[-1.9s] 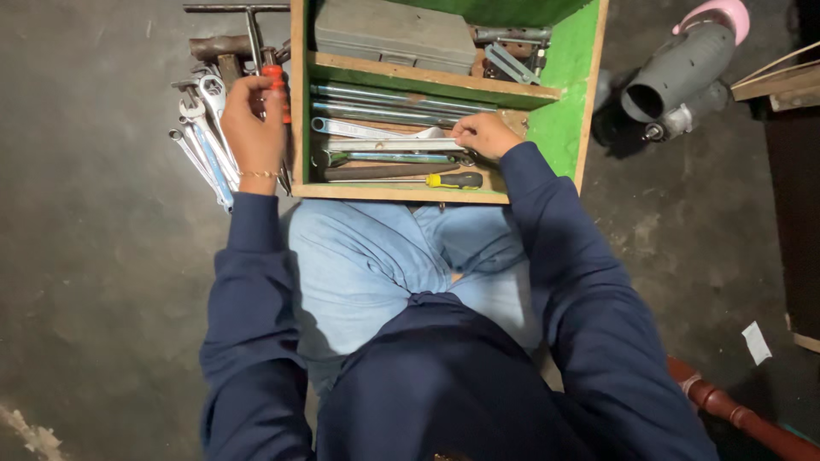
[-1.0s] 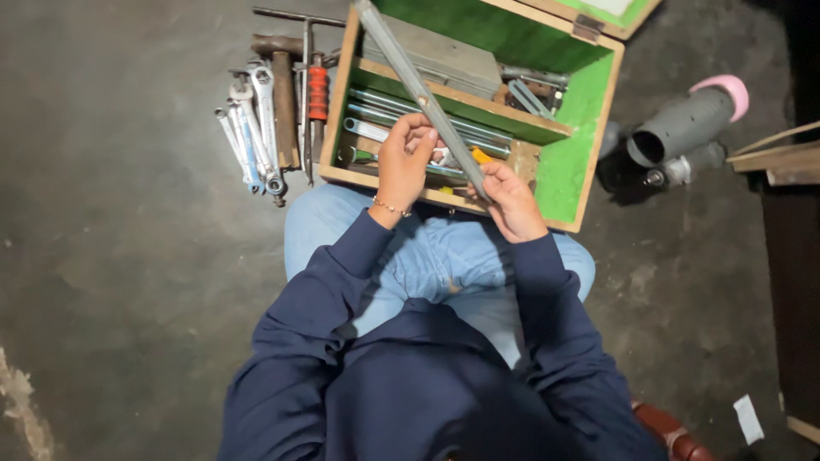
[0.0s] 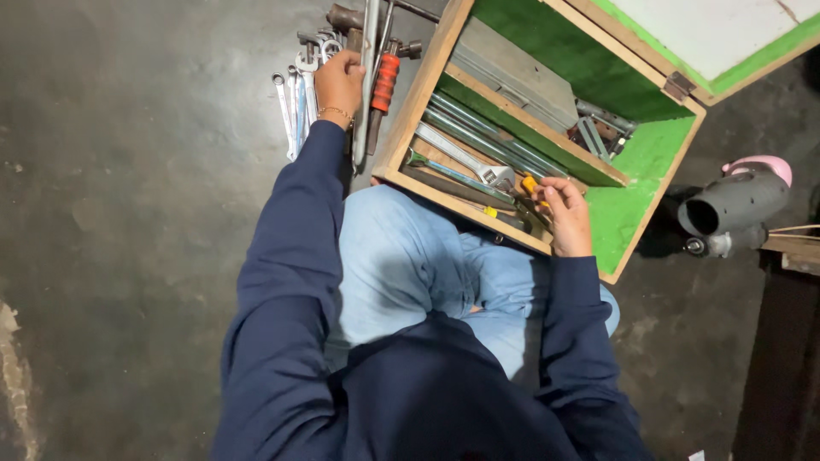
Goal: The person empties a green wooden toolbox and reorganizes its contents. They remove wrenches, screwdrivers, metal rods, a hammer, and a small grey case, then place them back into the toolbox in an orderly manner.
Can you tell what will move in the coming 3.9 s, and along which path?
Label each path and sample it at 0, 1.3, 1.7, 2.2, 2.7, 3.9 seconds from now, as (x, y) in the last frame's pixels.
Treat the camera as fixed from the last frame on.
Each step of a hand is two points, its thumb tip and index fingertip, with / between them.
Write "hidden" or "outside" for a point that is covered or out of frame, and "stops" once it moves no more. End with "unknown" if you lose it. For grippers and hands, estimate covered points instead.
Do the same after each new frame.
long chrome ring wrench: (461, 178) (455, 186) (447, 185) (443, 180) (471, 165) (485, 112)
left hand: (361, 67)/(359, 61) (357, 99)/(359, 92) (365, 79)/(365, 67) (412, 97)/(416, 84) (479, 161)/(483, 151) (490, 137)/(493, 116)
right hand: (548, 189)/(543, 184) (500, 208)/(504, 196) (493, 206)/(497, 206) (489, 199)/(483, 195) (499, 188)/(491, 184) (493, 178)/(483, 166)

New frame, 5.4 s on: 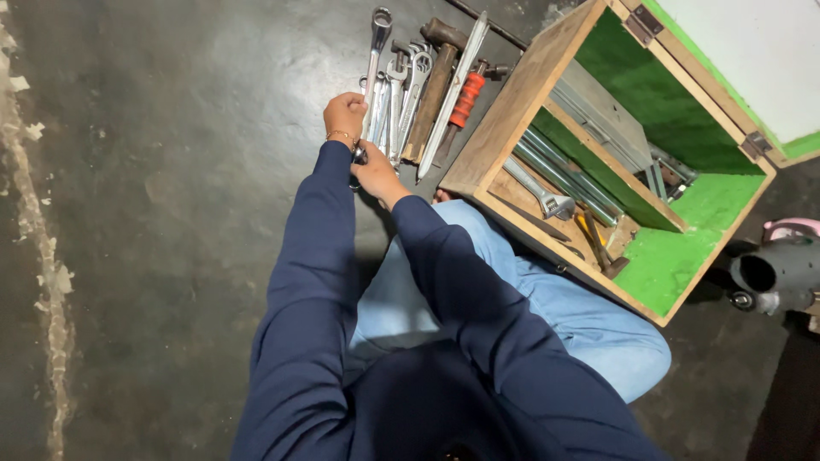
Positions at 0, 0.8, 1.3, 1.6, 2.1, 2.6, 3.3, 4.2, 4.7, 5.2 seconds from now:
long chrome ring wrench: (370, 92) (354, 108) (339, 98) stops
small rusty hammer: (597, 243) (597, 243) (586, 254) (582, 240) (595, 233) (643, 216) (460, 135) (385, 93) (385, 96) (384, 106)
left hand: (364, 104)/(363, 101) (376, 97)/(373, 96) (565, 202)/(567, 194) (571, 215)/(573, 207) (567, 215)/(570, 208) (593, 237)/(595, 229) (485, 152)/(487, 142) (388, 107)/(383, 98) (387, 111)/(382, 106) (397, 116)/(393, 99)
right hand: (351, 167)/(359, 141) (418, 154)/(415, 129) (608, 234)/(613, 227) (581, 236)/(592, 229) (606, 231)/(611, 226) (715, 235)/(713, 232) (527, 239)/(540, 213) (426, 102)/(423, 89) (409, 123)/(393, 101) (525, 148)/(524, 130)

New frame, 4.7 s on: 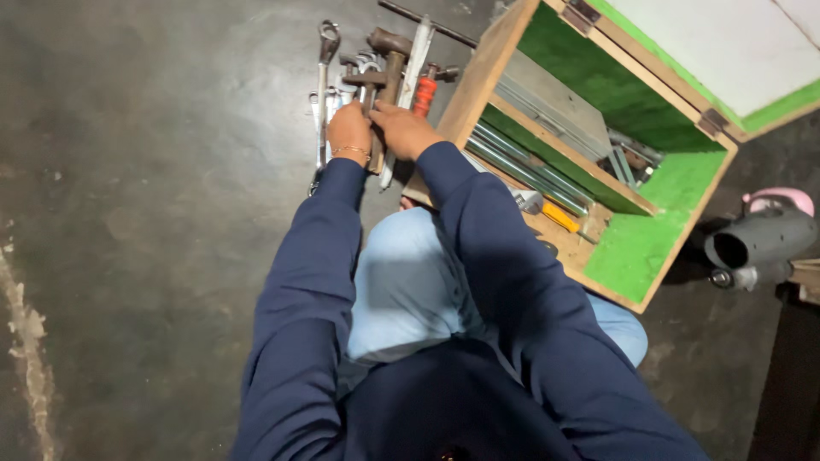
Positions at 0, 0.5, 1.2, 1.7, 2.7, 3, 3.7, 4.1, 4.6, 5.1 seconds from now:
silver adjustable wrench: (512, 195) (512, 195) (506, 188) (506, 186) (574, 160) (439, 112) (328, 104) (333, 92) (330, 101) (327, 111)
left hand: (366, 120)/(361, 115) (375, 125)/(370, 109) (521, 186)/(525, 172) (518, 187)/(522, 174) (563, 182)/(562, 171) (452, 117)/(455, 112) (326, 97)/(324, 88) (330, 94)/(326, 83) (317, 100)/(320, 95) (323, 114)/(324, 100)
right hand: (388, 131)/(371, 111) (498, 151)/(497, 133) (539, 217)/(532, 201) (539, 216)/(537, 200) (695, 160)/(646, 154) (462, 178)/(454, 162) (325, 159)/(339, 146) (332, 154)/(348, 132) (332, 158)/(338, 135) (408, 150)/(403, 123)

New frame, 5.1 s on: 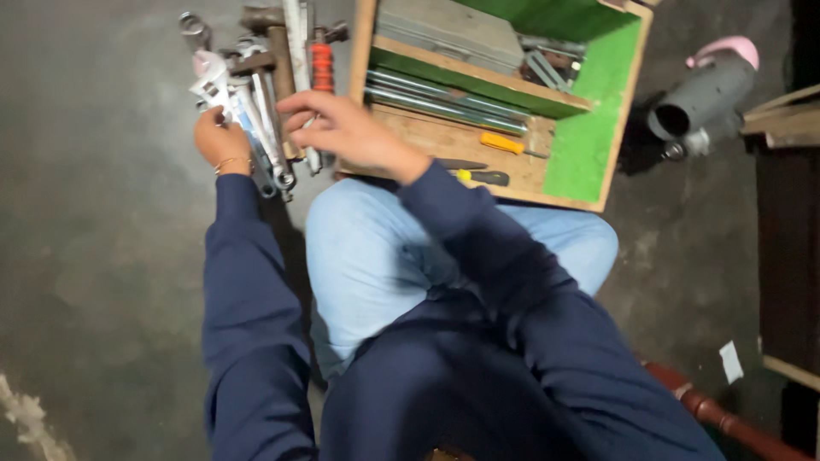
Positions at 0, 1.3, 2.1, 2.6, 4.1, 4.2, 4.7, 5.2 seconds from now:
silver adjustable wrench: (232, 115) (201, 117) stops
dark rusty chisel: (448, 164) (419, 161) (450, 134) (357, 88) (260, 53) (256, 53) (267, 67) (270, 71)
yellow and black screwdriver: (463, 174) (463, 174) (463, 174) (463, 174) (463, 174) (463, 174) (463, 174) (433, 177)
left hand: (226, 121)/(221, 106) (425, 121)/(429, 105) (414, 137)/(413, 130) (391, 112)/(380, 93) (261, 71)/(249, 50) (259, 66)/(253, 55) (281, 73)/(255, 55) (390, 118)/(383, 103)
right hand: (304, 139)/(288, 112) (460, 173)/(462, 161) (518, 153)/(512, 150) (431, 169)/(421, 161) (264, 71)/(260, 37) (257, 70)/(252, 34) (340, 33)/(327, 14) (440, 182)/(438, 168)

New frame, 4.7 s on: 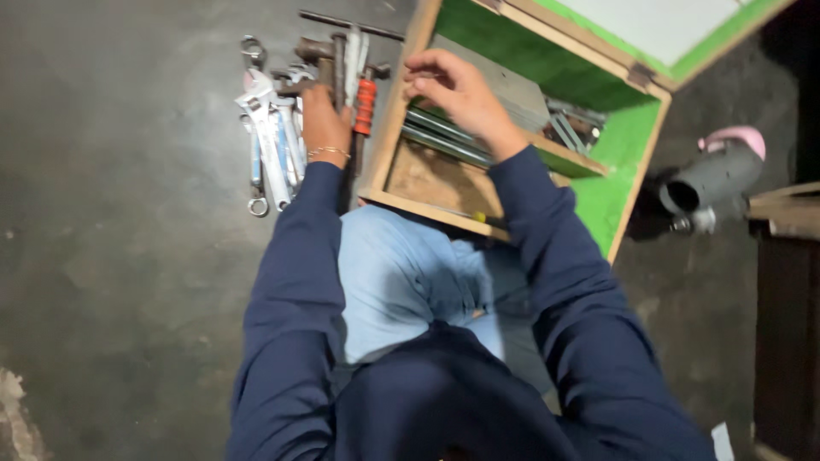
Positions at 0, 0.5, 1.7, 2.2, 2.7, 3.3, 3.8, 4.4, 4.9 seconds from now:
yellow and black screwdriver: (479, 218) (463, 218) (473, 151) (365, 108) (328, 108) (324, 122) (330, 118) (322, 114) (322, 114)
orange-handled screwdriver: (521, 188) (521, 188) hidden hidden hidden (511, 185) (515, 188) (557, 163) (454, 158)
left hand: (348, 107)/(330, 88) (449, 161)/(446, 148) (479, 172)/(471, 160) (372, 130)/(360, 120) (336, 119)/(320, 121) (337, 129)/(320, 127) (348, 119)/(337, 115) (463, 181)/(463, 170) (465, 178)/(461, 164)
right hand: (420, 84)/(411, 67) (471, 224)/(470, 210) (486, 170)/(480, 154) (472, 165)/(465, 142) (500, 173)/(495, 161) (516, 184)/(516, 174) (519, 191)/(518, 182) (579, 175)/(585, 165) (481, 202)/(487, 183)

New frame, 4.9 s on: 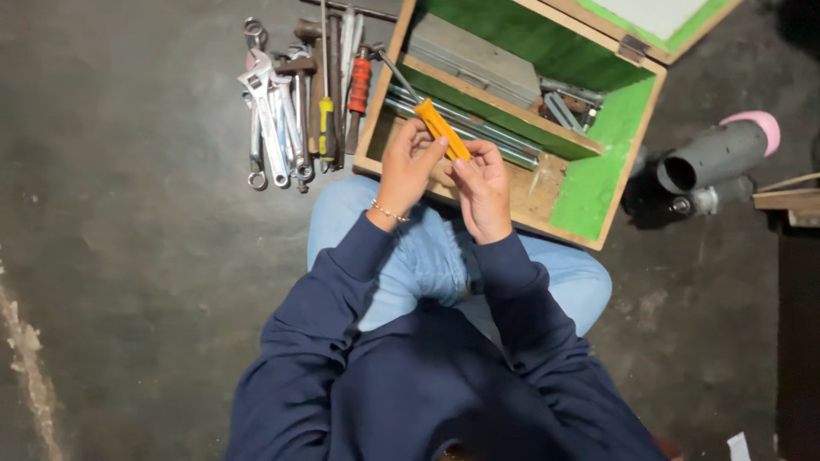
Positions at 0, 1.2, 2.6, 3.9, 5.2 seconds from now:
orange-handled screwdriver: (437, 124) (324, 101) (315, 95) stops
shiny chrome rod: (493, 150) (458, 128) (468, 120) (201, 105) (225, 80)
left hand: (444, 140)/(441, 127) (326, 115)/(315, 110) (438, 153)/(440, 142) (211, 102)/(201, 111) (242, 97)/(235, 92)
right hand: (459, 163)/(466, 146) (479, 148)/(482, 131) (492, 162)/(494, 162) (243, 169)/(234, 139) (252, 188)/(245, 170)

